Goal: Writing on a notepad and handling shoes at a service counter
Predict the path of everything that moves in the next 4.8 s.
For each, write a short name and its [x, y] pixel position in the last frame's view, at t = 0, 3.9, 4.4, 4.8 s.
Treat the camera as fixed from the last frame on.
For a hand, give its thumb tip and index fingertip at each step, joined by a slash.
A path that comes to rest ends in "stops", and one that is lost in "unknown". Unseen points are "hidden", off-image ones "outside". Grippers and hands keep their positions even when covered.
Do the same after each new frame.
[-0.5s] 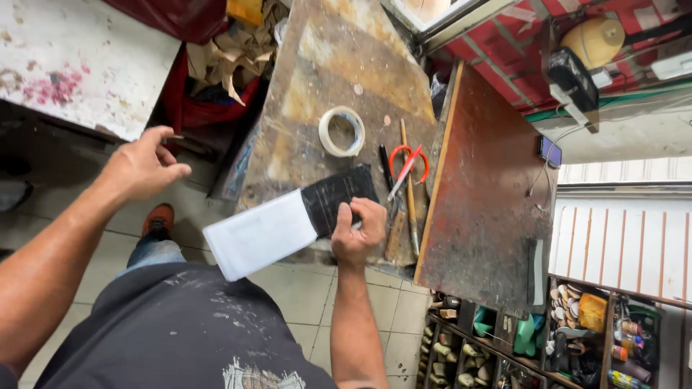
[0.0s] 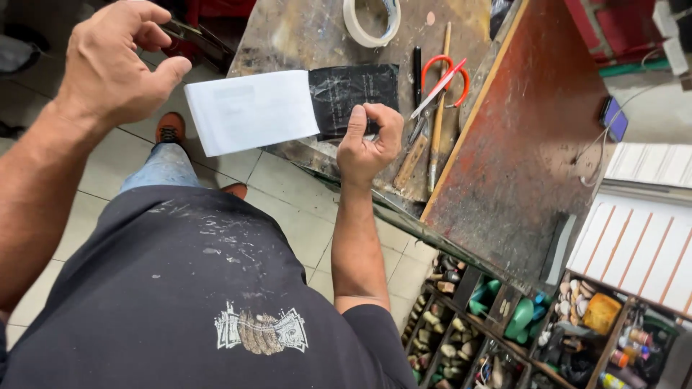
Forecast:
pair of red and cream sneakers: hidden hidden outside [421, 1]
right hand: [364, 110]/[364, 112] [389, 93]/[396, 104] [399, 104]/[401, 114] [377, 165]/[377, 167]

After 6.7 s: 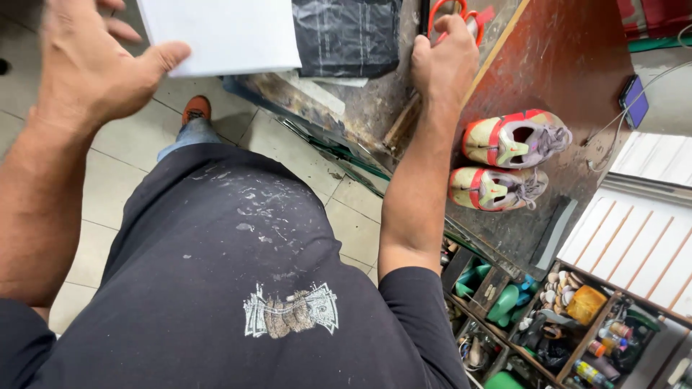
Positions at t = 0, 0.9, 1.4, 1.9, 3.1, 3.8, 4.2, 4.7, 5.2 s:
black carbon paper sheet: [346, 36] [346, 36] [346, 36] [350, 27] [485, 60] [484, 52] [383, 33] [348, 18] [355, 26]
white receipt notepad: [222, 36] [222, 36] [222, 36] hidden outside outside outside outside outside
red-capped ballpoint pen: [479, 18] [479, 18] [479, 18] hidden [594, 109] [616, 112] [570, 115] [519, 117] [475, 119]
left hand: [190, 49]/[129, 16] outside [311, 37]/outside unknown
right hand: [424, 39]/[434, 29] [436, 67]/[442, 66] [438, 61]/[444, 53] outside/[410, 16] [531, 73]/[546, 73] [540, 71]/[556, 72] [436, 30]/[442, 26] [396, 5]/outside [488, 97]/[449, 81]

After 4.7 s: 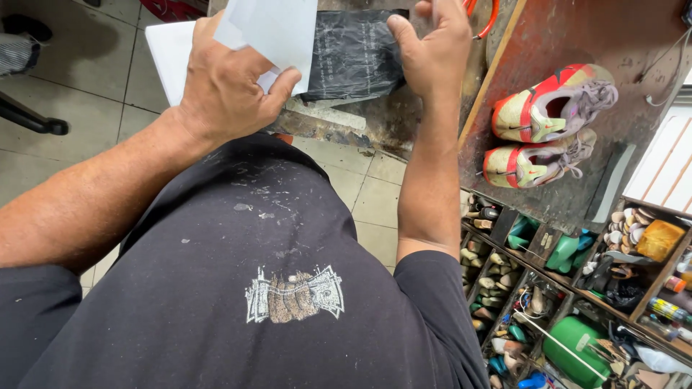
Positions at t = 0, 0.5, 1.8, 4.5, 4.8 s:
black carbon paper sheet: [355, 54] [375, 83] stops
white receipt notepad: [254, 52] [257, 53] [264, 46] [309, 55] [309, 55]
red-capped ballpoint pen: [544, 116] [497, 123] [415, 74] [432, 76] [434, 71]
left hand: [299, 74]/[268, 75] [339, 128]/[343, 67] [328, 131]/[340, 67] unknown
right hand: [399, 19]/[410, 2] [507, 109]/[466, 89] [379, 53]/[381, 58] [405, 35]/[403, 26] [395, 32]/[404, 23]

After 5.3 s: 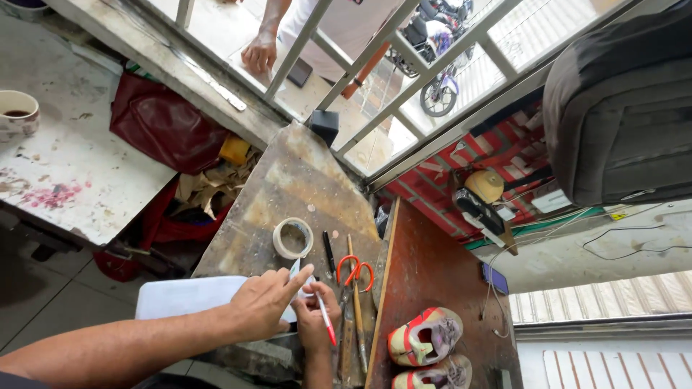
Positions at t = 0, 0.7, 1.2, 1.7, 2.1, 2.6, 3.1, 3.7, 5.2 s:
white receipt notepad: [222, 297] [213, 305] [211, 305] [214, 309] [214, 311] [213, 311] [210, 312] [211, 309] [211, 303]
red-capped ballpoint pen: [324, 313] [327, 319] [326, 319] [335, 317] [337, 320] [335, 331] [330, 324] [321, 322] [321, 320]
left hand: [283, 322]/[310, 267] [272, 322]/[284, 280] [274, 322]/[276, 311] [267, 372]/[281, 321] [267, 370]/[277, 307] [269, 375]/[276, 324] [268, 372]/[273, 322] [257, 368]/[271, 306] [253, 372]/[271, 305]
right hand: [293, 294]/[307, 288] [302, 294]/[313, 288] [307, 293]/[313, 289] [319, 295]/[320, 290] [324, 300]/[322, 293] [309, 311]/[305, 311] [302, 312]/[302, 310] [296, 306]/[297, 306] [296, 304]/[299, 306]

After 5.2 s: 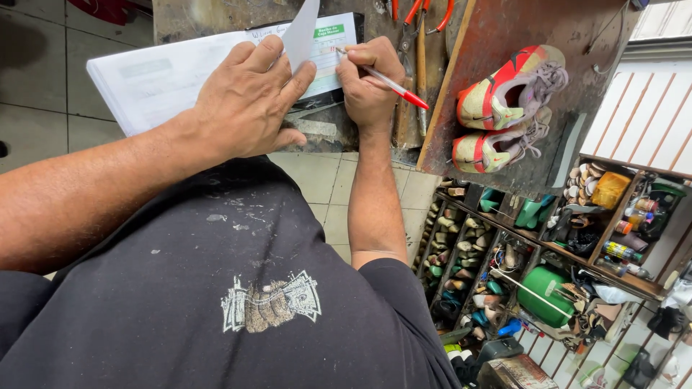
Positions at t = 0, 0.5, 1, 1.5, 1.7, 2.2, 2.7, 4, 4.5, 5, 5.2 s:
white receipt notepad: [222, 65] [222, 64] [225, 63] [238, 71] [240, 77] [234, 57] [234, 59] [228, 64] stops
red-capped ballpoint pen: [384, 79] [384, 81] [385, 84] [362, 116] [285, 142] [335, 119] [341, 103] [305, 55] [313, 55] stops
left hand: [305, 145]/[308, 62] [304, 143]/[308, 62] [307, 143]/[309, 62] [266, 165]/[251, 76] [226, 224]/[212, 181] [279, 111]/[252, 90] [272, 131]/[262, 74] [259, 143]/[260, 81] [261, 144]/[267, 75] stops
right hand: [344, 56]/[350, 59] [348, 57]/[353, 61] [352, 60]/[355, 64] [352, 76]/[344, 57] [256, 132]/[252, 109] [325, 94]/[320, 82] [334, 93]/[337, 70] [268, 40]/[260, 43] [273, 38]/[267, 42] [278, 42]/[271, 45] [279, 40]/[273, 44]

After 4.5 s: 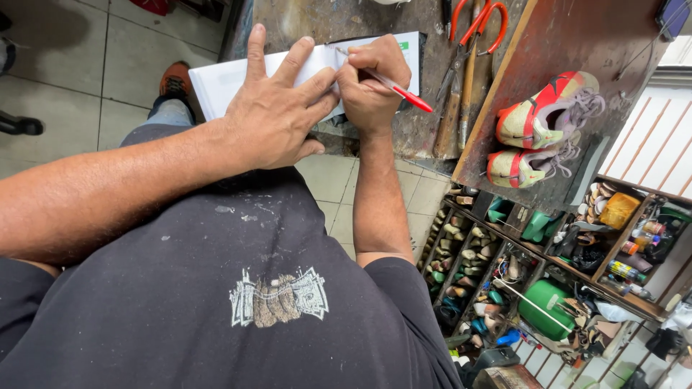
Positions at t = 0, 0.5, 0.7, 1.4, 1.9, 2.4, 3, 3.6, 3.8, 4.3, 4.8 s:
red-capped ballpoint pen: [386, 81] [387, 85] [388, 85] [389, 83] [399, 84] [399, 86] [402, 85] [395, 98] [381, 100] stops
right hand: [352, 63]/[349, 67] [356, 67]/[353, 71] [356, 65]/[354, 69] [361, 65]/[358, 69] [367, 62]/[368, 67] [368, 64]/[368, 66] [371, 63]/[372, 67] [361, 68]/[362, 74] [348, 71]/[349, 75] [350, 73]/[350, 77] [353, 75]/[352, 78]

